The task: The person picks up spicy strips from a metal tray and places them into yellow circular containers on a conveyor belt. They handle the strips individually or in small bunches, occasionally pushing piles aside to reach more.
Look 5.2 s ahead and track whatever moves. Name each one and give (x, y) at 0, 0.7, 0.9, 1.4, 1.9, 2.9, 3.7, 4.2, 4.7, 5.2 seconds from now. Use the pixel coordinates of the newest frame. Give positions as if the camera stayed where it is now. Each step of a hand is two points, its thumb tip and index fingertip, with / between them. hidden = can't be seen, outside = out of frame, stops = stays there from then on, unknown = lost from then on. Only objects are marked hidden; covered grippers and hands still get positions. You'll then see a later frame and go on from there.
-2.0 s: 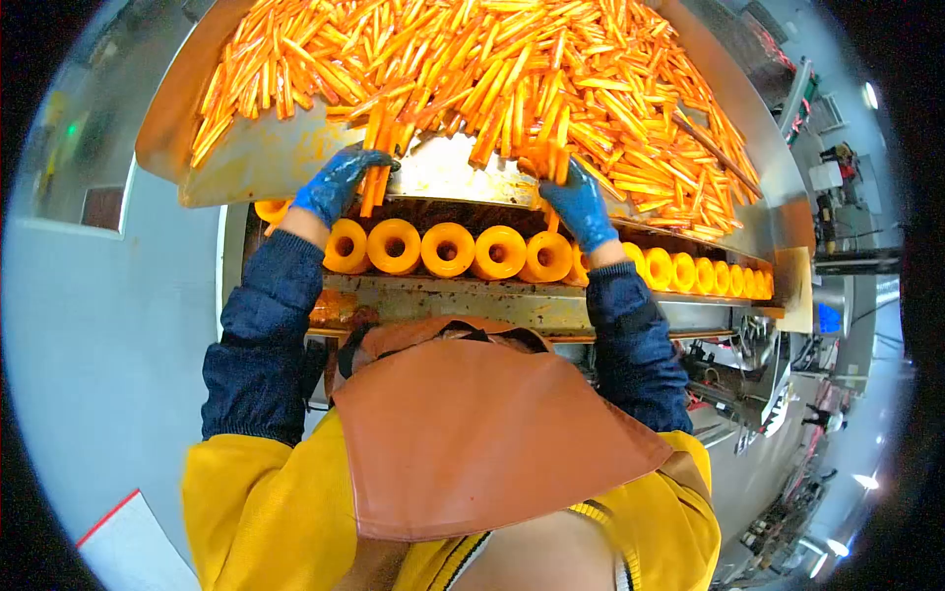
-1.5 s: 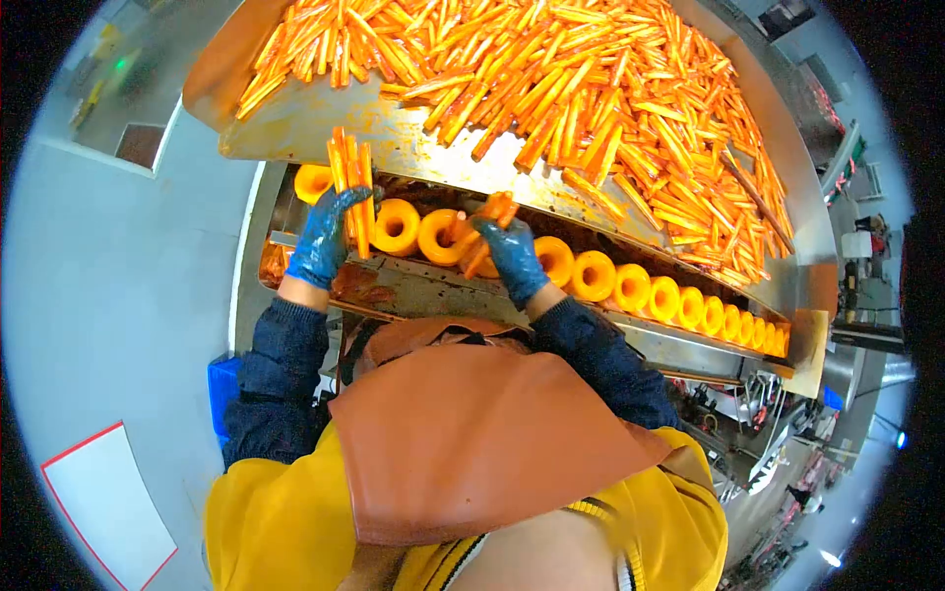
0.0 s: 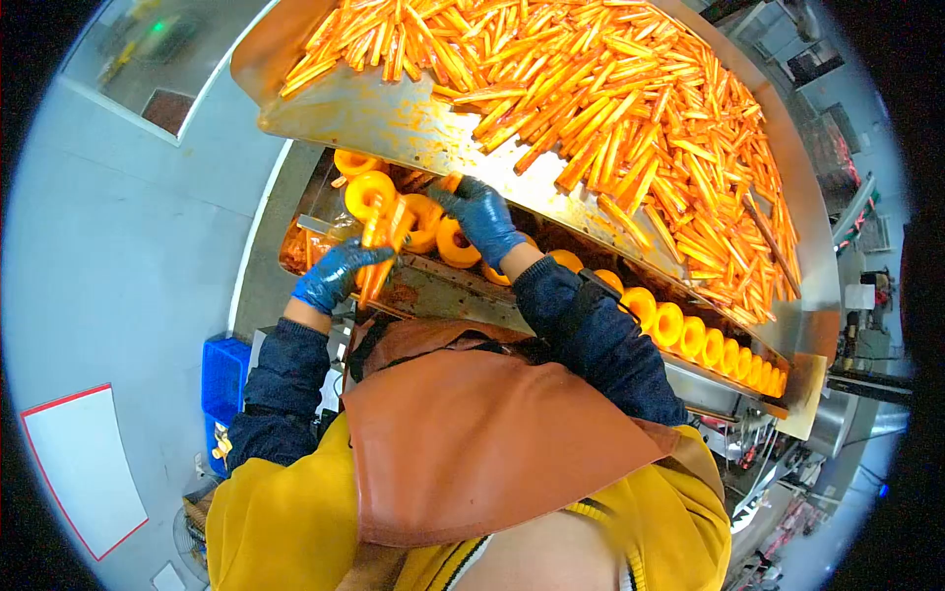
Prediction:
bunch of spicy strips: (381, 248) (371, 192) (349, 185) (327, 177) (344, 167) hidden hidden hidden hidden hidden
bunch of spicy strips: (449, 186) (430, 199) (504, 234) hidden hidden hidden hidden hidden hidden hidden
small bunch of spicy strips: hidden hidden hidden hidden hidden (536, 122) (476, 136) stops
bunch of spicy strips: hidden hidden hidden hidden hidden (615, 167) (707, 192) (519, 200) (545, 231) (513, 233)
left hand: (389, 250)/(393, 243) (394, 194)/(396, 181) (378, 186)/(376, 172) (361, 177)/(361, 161) (366, 163)/(365, 152) (587, 184)/(580, 132) (461, 155)/(486, 115) (456, 150)/(475, 111) stops
right hand: (435, 196)/(441, 188) (445, 224)/(454, 206) (520, 248)/(527, 231) (533, 253)/(545, 227) (548, 271)/(554, 250) (608, 183)/(633, 158) (689, 183)/(695, 176) (503, 196)/(512, 184) (529, 228)/(530, 234) (509, 223)/(508, 221)

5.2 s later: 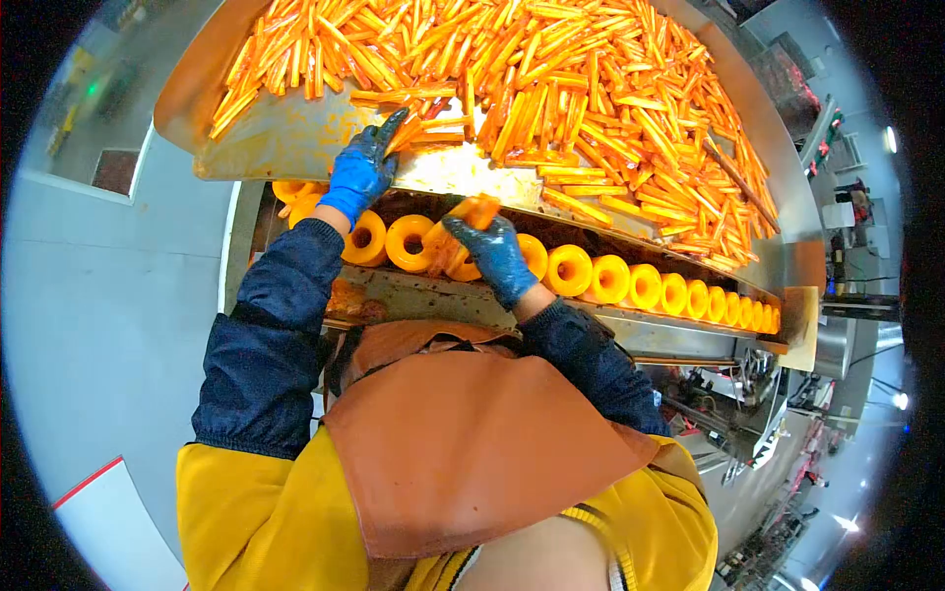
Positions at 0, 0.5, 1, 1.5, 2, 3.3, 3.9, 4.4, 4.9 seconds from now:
bunch of spicy strips: (462, 230) (447, 208) (383, 221) hidden hidden hidden hidden hidden hidden
bunch of spicy strips: (580, 194) (580, 194) (580, 194) (574, 191) (557, 175) (447, 221) (451, 219) (384, 238) hidden
right hand: (456, 222)/(456, 219) (436, 199)/(432, 181) (372, 236)/(379, 217) (585, 211)/(590, 195) (573, 176)/(568, 164) (436, 227)/(443, 227) (425, 219)/(430, 212) (395, 250)/(391, 220) (502, 117)/(540, 91)

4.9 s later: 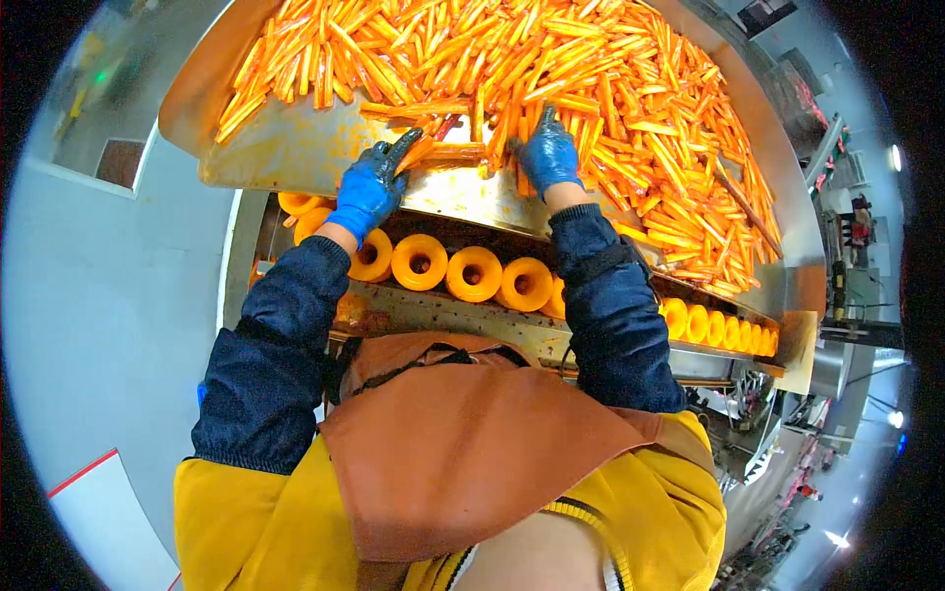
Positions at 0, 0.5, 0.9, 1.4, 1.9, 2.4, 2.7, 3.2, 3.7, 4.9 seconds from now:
bunch of spicy strips: (532, 148) (574, 198) (462, 245) (519, 243) (489, 251) (455, 253) (493, 256) (458, 253) (450, 263) hidden
right hand: (514, 138)/(554, 112) (579, 178)/(573, 166) (449, 244)/(450, 235) (499, 246)/(503, 239) (472, 254)/(472, 248) (444, 250)/(441, 247) (474, 268)/(470, 246) (438, 253)/(435, 214) (453, 230)/(444, 227) (562, 208)/(552, 203)

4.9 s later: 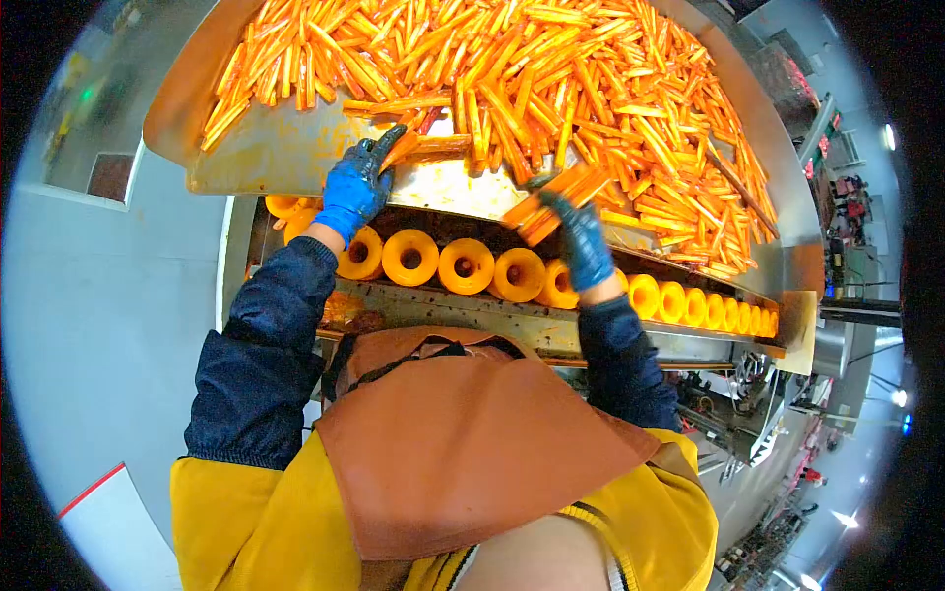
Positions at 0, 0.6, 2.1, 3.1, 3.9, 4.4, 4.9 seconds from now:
bunch of spicy strips: (557, 204) (478, 245) hidden hidden hidden hidden hidden
bunch of spicy strips: hidden hidden (529, 188) (548, 213) hidden hidden hidden
bunch of spicy strips: hidden hidden hidden hidden (532, 153) (550, 151) (557, 222)
right hand: (550, 196)/(540, 191) (446, 244)/(448, 216) (515, 169)/(528, 162) (533, 210)/(525, 206) (528, 190)/(540, 170) (537, 135)/(552, 137) (537, 230)/(539, 228)

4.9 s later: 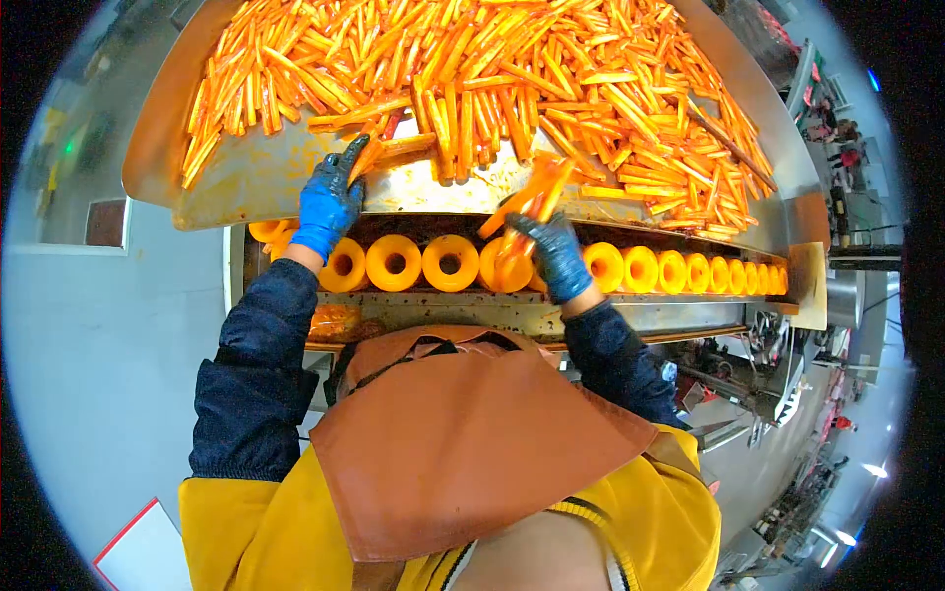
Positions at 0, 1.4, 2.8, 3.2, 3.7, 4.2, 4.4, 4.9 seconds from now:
small bunch of spicy strips: (363, 158) (363, 160) (427, 257) (397, 285) (393, 235) (405, 224) (441, 249) hidden
bunch of spicy strips: (532, 207) (555, 242) (461, 212) (497, 221) (549, 240) (459, 273) (486, 273) hidden
left hand: (358, 180)/(363, 139) (358, 183)/(362, 137) (451, 264)/(445, 194) (407, 285)/(425, 267) (401, 248)/(406, 215) (417, 228)/(423, 198) (445, 259)/(447, 230) (436, 258)/(444, 243)
right hand: (511, 218)/(514, 215) (535, 250)/(531, 241) (449, 227)/(439, 231) (503, 216)/(505, 212) (526, 253)/(536, 235) (456, 286)/(457, 254) (483, 279)/(483, 255) (481, 330)/(472, 314)

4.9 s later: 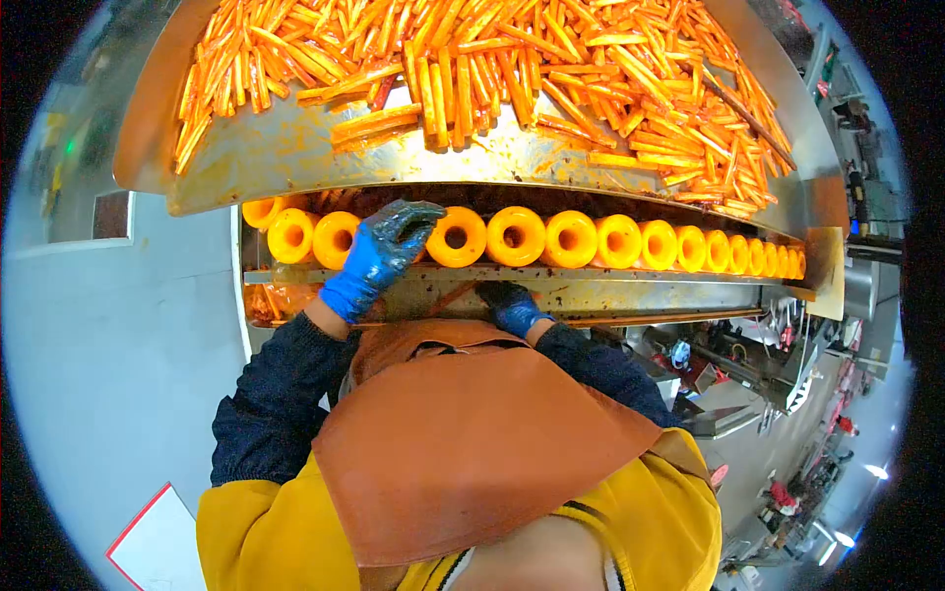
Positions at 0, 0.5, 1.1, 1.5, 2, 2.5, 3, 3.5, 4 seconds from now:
single spicy strip: (452, 295) (459, 290) (487, 238) hidden hidden hidden hidden hidden hidden
small bunch of spicy strips: (564, 133) (564, 133) (564, 133) (577, 129) (587, 153) (510, 217) hidden hidden hidden
bunch of spicy strips: hidden hidden (431, 100) (431, 100) (431, 100) (431, 100) (435, 103) (408, 104) (405, 169)
small bunch of spicy strips: hidden hidden hidden hidden hidden hidden (546, 96) (547, 128) (560, 156)
left hand: (428, 231)/(437, 215) (448, 298)/(450, 291) (482, 267)/(469, 242) (493, 193)/(486, 163) (380, 137)/(377, 110) (382, 139)/(377, 111) (448, 93)/(419, 70) (418, 95)/(415, 94) (398, 134)/(408, 133)
right hand: (486, 306)/(476, 289) (545, 304)/(540, 289) (636, 172)/(636, 153) (608, 150)/(605, 133) (598, 154)/(595, 139) (503, 217)/(506, 199) (547, 107)/(556, 98) (543, 85)/(556, 82) (540, 137)/(555, 135)

